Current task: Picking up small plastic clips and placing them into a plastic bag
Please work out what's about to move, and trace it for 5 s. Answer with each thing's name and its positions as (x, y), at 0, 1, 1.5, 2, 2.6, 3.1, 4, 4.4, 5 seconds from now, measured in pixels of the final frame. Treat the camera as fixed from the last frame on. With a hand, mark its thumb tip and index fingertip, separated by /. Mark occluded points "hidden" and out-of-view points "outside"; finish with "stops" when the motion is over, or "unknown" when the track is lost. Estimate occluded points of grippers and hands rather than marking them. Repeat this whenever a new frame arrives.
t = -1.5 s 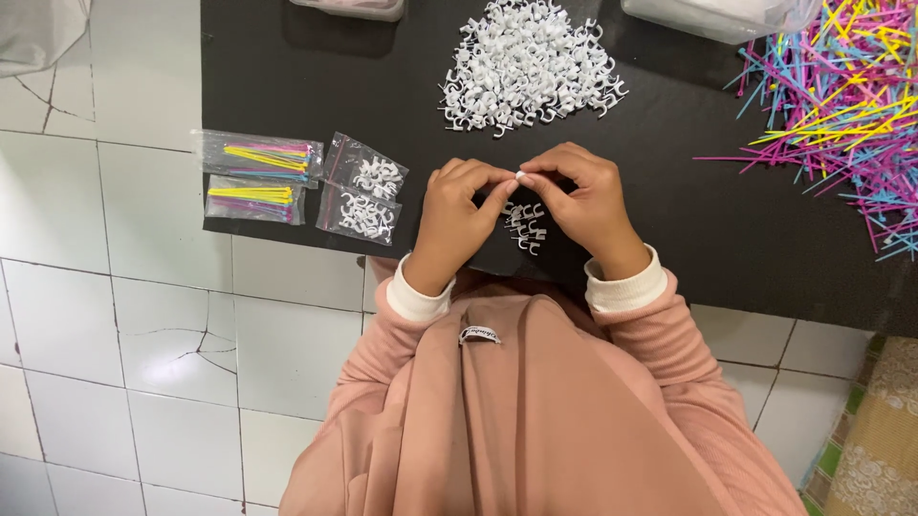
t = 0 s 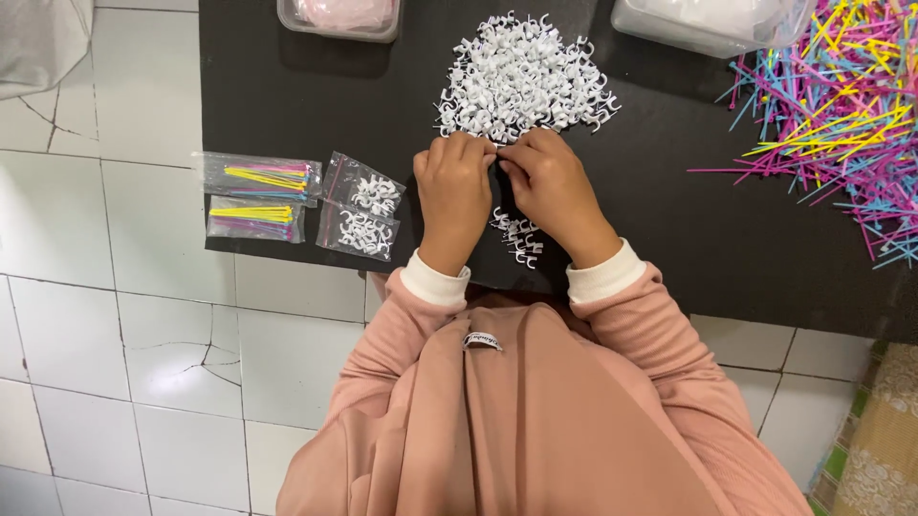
white plastic clip: (498, 149) (518, 212) (512, 217) hidden hidden hidden hidden hidden hidden
white plastic clip: hidden hidden hidden hidden (522, 135) (521, 136) (526, 214) (530, 218) hidden
left hand: (492, 156)/(491, 156) (513, 213)/(516, 207) (506, 219)/(507, 214) (517, 160)/(516, 151) (512, 148)/(513, 130) (514, 147)/(514, 130) (516, 224)/(517, 217) (517, 232)/(516, 226) (386, 112)/(381, 107)
right hand: (507, 163)/(501, 156) (522, 202)/(521, 204) (524, 204)/(514, 206) (530, 147)/(531, 139) (526, 145)/(532, 136) (527, 141)/(531, 134) (528, 209)/(526, 208) (535, 213)/(529, 209) (441, 126)/(436, 124)

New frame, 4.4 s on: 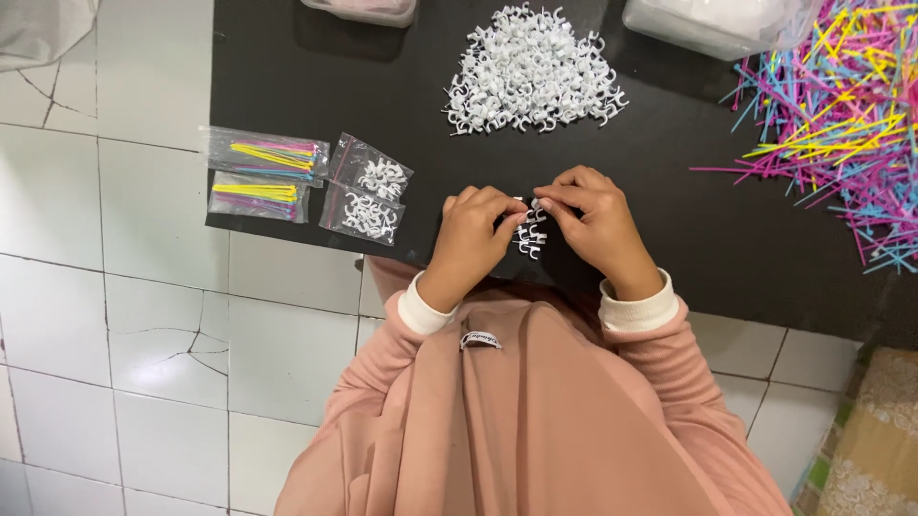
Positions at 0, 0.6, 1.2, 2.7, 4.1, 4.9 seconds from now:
left hand: (523, 219)/(522, 212) (402, 88)/(398, 83) outside outside (461, 250)/(448, 217) (498, 281)/(453, 218)
right hand: (541, 200)/(536, 196) (457, 105)/(452, 103) outside outside (514, 220)/(498, 223) (513, 242)/(507, 236)

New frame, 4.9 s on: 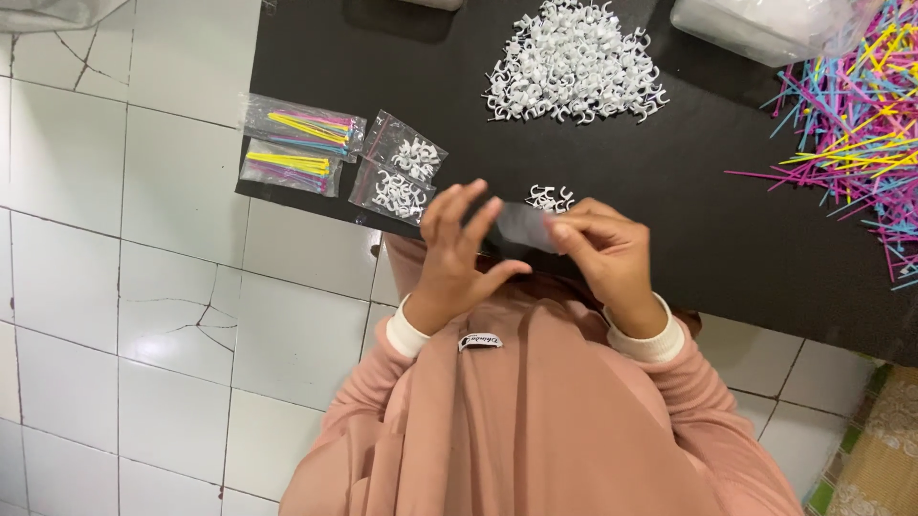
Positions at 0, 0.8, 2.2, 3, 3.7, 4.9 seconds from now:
small clear zip bag: (528, 226) (525, 269) (526, 255) (537, 247) (533, 274) (537, 263)
left hand: (532, 268)/(497, 198) (546, 268)/(524, 250) (533, 278)/(539, 224) (507, 257)/(503, 229) (549, 284)/(553, 238) (548, 262)/(550, 234)
right hand: (553, 228)/(546, 222) (528, 261)/(526, 264) (534, 270)/(545, 259) (550, 269)/(550, 258) (533, 267)/(524, 261) (540, 243)/(539, 246)

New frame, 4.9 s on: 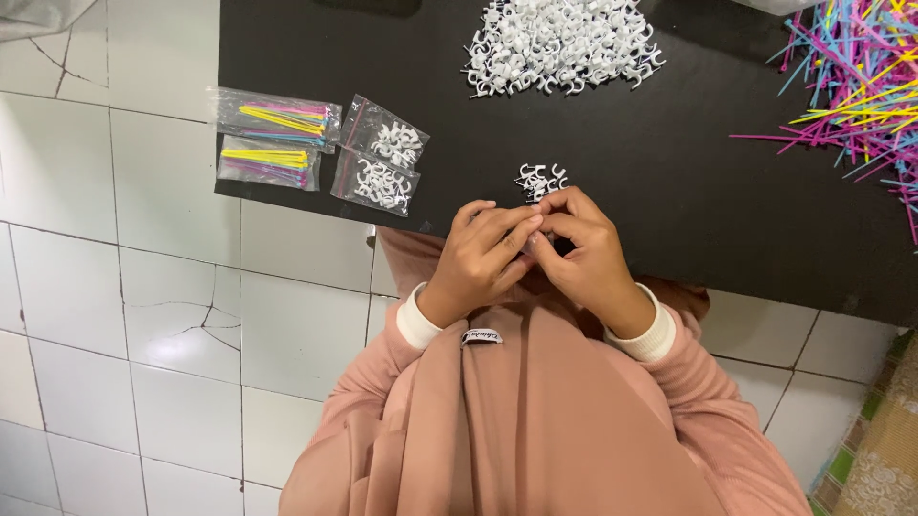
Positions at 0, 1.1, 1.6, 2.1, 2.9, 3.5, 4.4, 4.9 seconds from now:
small clear zip bag: (528, 249) (512, 243) (513, 236) (504, 224) (518, 225) (519, 221) (525, 225) (513, 223)
left hand: (540, 248)/(539, 218) (537, 259)/(526, 212) (525, 240)/(522, 207) (522, 242)/(507, 195) (539, 235)/(520, 198) (537, 231)/(521, 194) (543, 233)/(528, 195) (529, 230)/(515, 197)
right hand: (530, 228)/(529, 232) (518, 244)/(515, 239) (525, 233)/(514, 224) (581, 192)/(576, 184) (569, 187)/(575, 181) (578, 188)/(579, 192) (561, 188)/(572, 181) (565, 193)/(575, 187)

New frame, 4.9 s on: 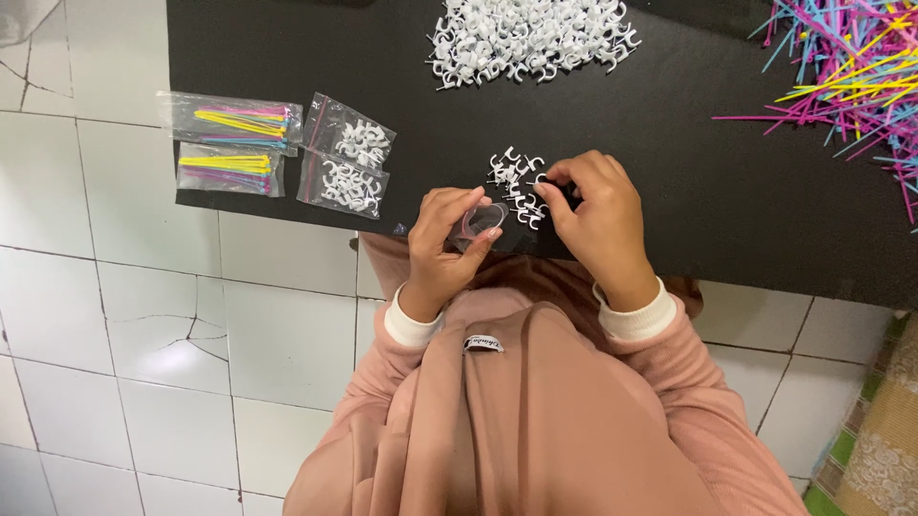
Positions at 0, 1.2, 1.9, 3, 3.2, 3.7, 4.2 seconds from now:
small clear zip bag: (482, 221) (498, 240) (504, 235) (481, 234) (482, 232) (491, 236) (504, 239)
white plastic clip: hidden (530, 163) (530, 163) (533, 162) (532, 163) (565, 223) (518, 226)
left hand: (499, 227)/(482, 193) (519, 247)/(509, 203) (522, 285)/(496, 207) (494, 249)/(485, 211) (496, 246)/(485, 210) (508, 255)/(487, 211) (522, 255)/(505, 212)
right hand: (539, 186)/(549, 179) (508, 252)/(506, 240) (516, 252)/(513, 252) (534, 166)/(538, 148) (538, 165)/(539, 154) (563, 223)/(563, 218) (524, 232)/(520, 221)

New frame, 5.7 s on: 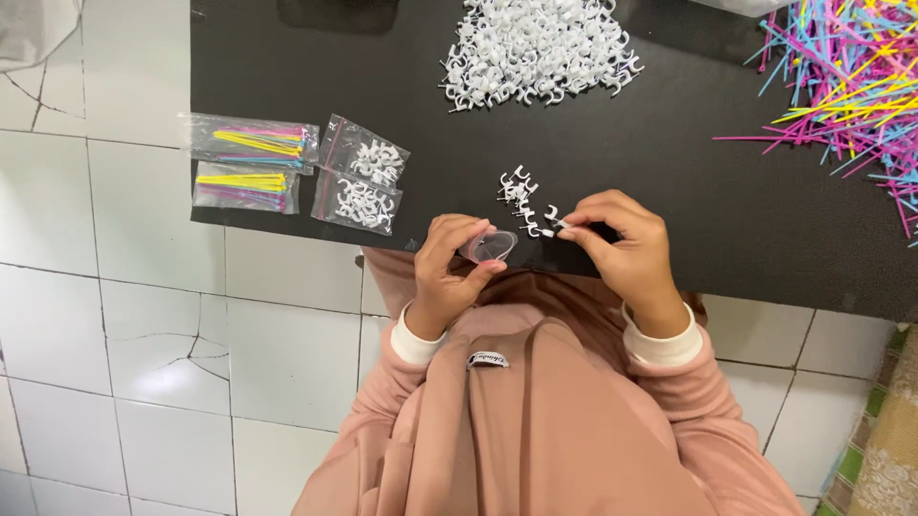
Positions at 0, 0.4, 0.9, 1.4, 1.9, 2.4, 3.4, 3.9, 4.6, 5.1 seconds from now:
small clear zip bag: (489, 247) (521, 258) (551, 266) (532, 257) (481, 248) (489, 248) (539, 262) (489, 244) (519, 257) (535, 270)
white plastic clip: (559, 226) (595, 259) (594, 284) hidden hidden hidden hidden hidden hidden hidden
white plastic clip: (551, 214) (551, 214) (551, 214) (551, 214) (565, 220) (581, 211) (556, 250) hidden hidden hidden
white plastic clip: hidden hidden hidden hidden (547, 226) (547, 226) (547, 226) (547, 223) (609, 289) (550, 276)
left hand: (507, 262)/(485, 222) (535, 277)/(520, 236) (562, 286)/(552, 241) (546, 278)/(530, 233) (492, 266)/(475, 220) (505, 269)/(489, 224) (557, 279)/(542, 234) (507, 262)/(485, 219) (535, 276)/(514, 232) (555, 290)/(540, 244)
right hand: (560, 225)/(567, 222) (588, 260)/(598, 251) (592, 289)/(603, 284) (599, 218)/(595, 212) (580, 217)/(563, 217) (585, 210)/(583, 211) (573, 252)/(565, 249) (553, 223)/(549, 216) (599, 292)/(605, 281) (551, 268)/(557, 267)

